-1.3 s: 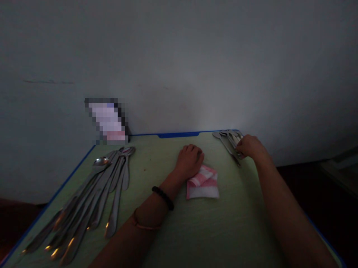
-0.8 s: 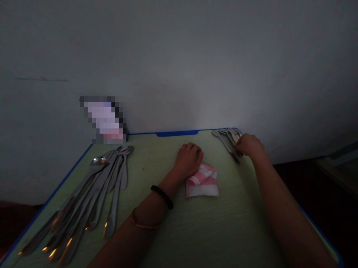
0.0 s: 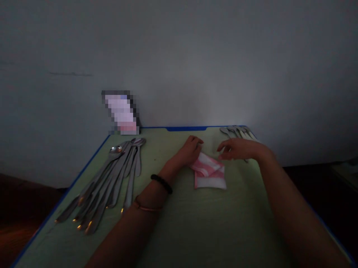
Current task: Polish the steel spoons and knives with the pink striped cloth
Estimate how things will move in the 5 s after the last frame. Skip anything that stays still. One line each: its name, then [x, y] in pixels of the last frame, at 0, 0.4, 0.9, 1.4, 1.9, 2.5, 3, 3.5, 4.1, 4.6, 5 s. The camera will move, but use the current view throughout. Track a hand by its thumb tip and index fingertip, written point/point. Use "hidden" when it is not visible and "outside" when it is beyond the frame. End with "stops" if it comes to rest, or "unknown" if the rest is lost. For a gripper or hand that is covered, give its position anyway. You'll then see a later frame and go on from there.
pink and white striped cloth: [209, 171] [207, 174] [191, 159] [184, 157] [186, 152] [186, 154] [186, 154] [186, 154] [186, 154] [194, 136] [193, 138]
round-bowled steel spoon: [107, 164] [107, 164] [107, 164] hidden hidden hidden [105, 169] [105, 173] [98, 166] [168, 156] [180, 164]
left hand: [200, 146]/[203, 145] [188, 162]/[193, 160] [158, 162]/[159, 151] [132, 168]/[125, 164] [145, 163]/[134, 168] [137, 160]/[124, 169] [120, 154]/[112, 161] [112, 170]/[111, 170] [111, 160]/[105, 165] [174, 147]/[174, 150] [185, 155]/[188, 156]
right hand: [221, 158]/[218, 153] [210, 166]/[210, 163] [194, 150]/[190, 147] [185, 159]/[183, 154] [198, 143]/[195, 144] [197, 143]/[195, 144] [197, 144]/[195, 145] [196, 144]/[195, 146] [197, 143]/[196, 146] [208, 139]/[207, 135] [209, 139]/[207, 134]

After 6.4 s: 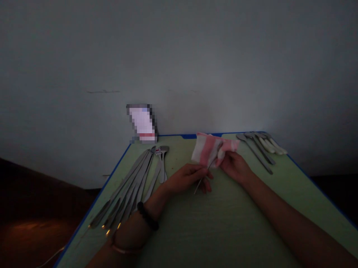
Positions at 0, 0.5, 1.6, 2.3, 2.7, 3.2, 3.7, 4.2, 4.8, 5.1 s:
pink and white striped cloth: [213, 150] [222, 140] [218, 113] [216, 143] [205, 113] [202, 150] [204, 115] [203, 133] [216, 102] [203, 107]
round-bowled steel spoon: [208, 168] [204, 152] [199, 123] [195, 139] [191, 123] [185, 145] [192, 124] [186, 136] [204, 121] [195, 119]
left hand: [209, 171]/[213, 180] [201, 158]/[202, 164] [191, 126]/[187, 140] [193, 137]/[195, 142] [191, 124]/[190, 128] [179, 141]/[177, 151] [195, 126]/[191, 137] [185, 131]/[184, 147] [201, 124]/[195, 136] [193, 123]/[191, 132]
right hand: [223, 149]/[223, 146] [233, 143]/[230, 138] [220, 113]/[218, 118] [217, 143]/[216, 144] [215, 111]/[207, 124] [202, 146]/[201, 149] [213, 111]/[203, 117] [205, 132]/[200, 134] [228, 102]/[215, 113] [214, 104]/[205, 109]

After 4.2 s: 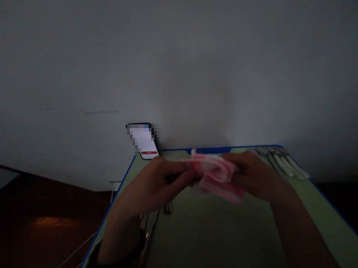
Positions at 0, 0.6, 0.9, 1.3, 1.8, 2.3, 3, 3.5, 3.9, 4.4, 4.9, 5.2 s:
pink and white striped cloth: [215, 175] [233, 135] [216, 140] [231, 142] [246, 139] [230, 147] [225, 149] [215, 158] [213, 197] [219, 197] [243, 191] [231, 193]
round-bowled steel spoon: [195, 179] [217, 161] [206, 157] [216, 173] [226, 156] [217, 165] [220, 157] [218, 154] [212, 160] [205, 169] [211, 171] [210, 173]
left hand: [194, 175]/[193, 191] [214, 169]/[207, 178] [205, 165]/[201, 171] [199, 201]/[199, 210] [223, 170]/[211, 180] [210, 184]/[197, 197] [213, 176]/[199, 193] [193, 163]/[185, 173] [199, 166]/[191, 185] [204, 162]/[193, 186] [188, 153]/[178, 177] [193, 156]/[188, 176]
right hand: [219, 173]/[212, 174] [249, 138]/[230, 148] [230, 139]/[217, 140] [243, 133]/[236, 143] [260, 130]/[241, 129] [243, 134]/[229, 139] [214, 162]/[219, 146] [216, 149]/[218, 165] [205, 191]/[214, 203] [212, 192]/[215, 196] [233, 186]/[238, 195] [219, 186]/[225, 191]

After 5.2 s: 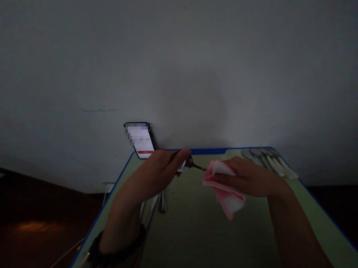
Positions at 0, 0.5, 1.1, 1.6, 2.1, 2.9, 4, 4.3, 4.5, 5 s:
pink and white striped cloth: [224, 188] [228, 185] [225, 187] [224, 187] [217, 176] [220, 191] [211, 183] [217, 176] [211, 167] [211, 177]
round-bowled steel spoon: [205, 170] [205, 167] [204, 168] [206, 169] [203, 171] [205, 169] [203, 166] [202, 159] [197, 160] [200, 160]
left hand: [189, 153]/[183, 172] [185, 150]/[174, 171] [184, 149]/[173, 170] [187, 151]/[181, 170] [189, 153]/[183, 171] [188, 149]/[182, 168] [188, 148]/[181, 166] [185, 144]/[178, 165] [187, 146]/[181, 166] [190, 144]/[184, 164]
right hand: [213, 181]/[218, 187] [221, 178]/[225, 186] [217, 181]/[216, 186] [215, 181]/[215, 185] [214, 173]/[215, 174] [210, 173]/[213, 185] [214, 176]/[201, 171] [217, 163]/[213, 163] [217, 156]/[212, 153] [209, 166]/[205, 173]

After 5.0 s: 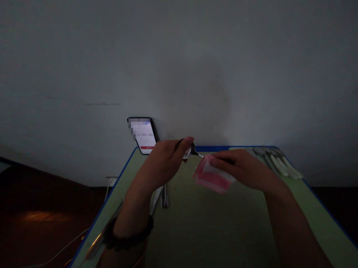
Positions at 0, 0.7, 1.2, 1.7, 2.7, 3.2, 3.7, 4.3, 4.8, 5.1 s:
pink and white striped cloth: [214, 174] [211, 165] [213, 188] [216, 190] [220, 195] [244, 196] [219, 191] [219, 153] [221, 157] [222, 160]
round-bowled steel spoon: [203, 157] [202, 152] [204, 156] [205, 156] [207, 163] [200, 156] [188, 143] [183, 153] [192, 159] [201, 165]
left hand: [194, 141]/[186, 160] [191, 137]/[185, 158] [203, 144]/[194, 165] [204, 147]/[197, 165] [200, 149]/[196, 164] [174, 139]/[171, 156] [190, 146]/[194, 144] [185, 156]/[186, 170] [187, 167]/[186, 177] [200, 176]/[201, 184]
right hand: [212, 162]/[207, 169] [211, 162]/[212, 152] [207, 162]/[214, 173] [206, 163]/[214, 175] [206, 166]/[219, 177] [225, 167]/[230, 179] [210, 163]/[218, 173] [240, 140]/[225, 142] unknown

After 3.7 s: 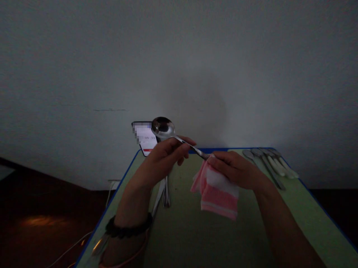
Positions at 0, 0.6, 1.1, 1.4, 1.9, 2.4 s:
pink and white striped cloth: [216, 188] [217, 153] [219, 157] [220, 159] [214, 150] [216, 160]
round-bowled steel spoon: [188, 144] [184, 153] [192, 159] [200, 164] [203, 176] [198, 173]
left hand: [190, 147]/[194, 145] [185, 156]/[187, 169] [187, 166]/[187, 176] [199, 174]/[200, 182] [203, 180]/[204, 195] [190, 184]/[191, 193]
right hand: [208, 162]/[216, 172] [236, 141]/[223, 143] unknown

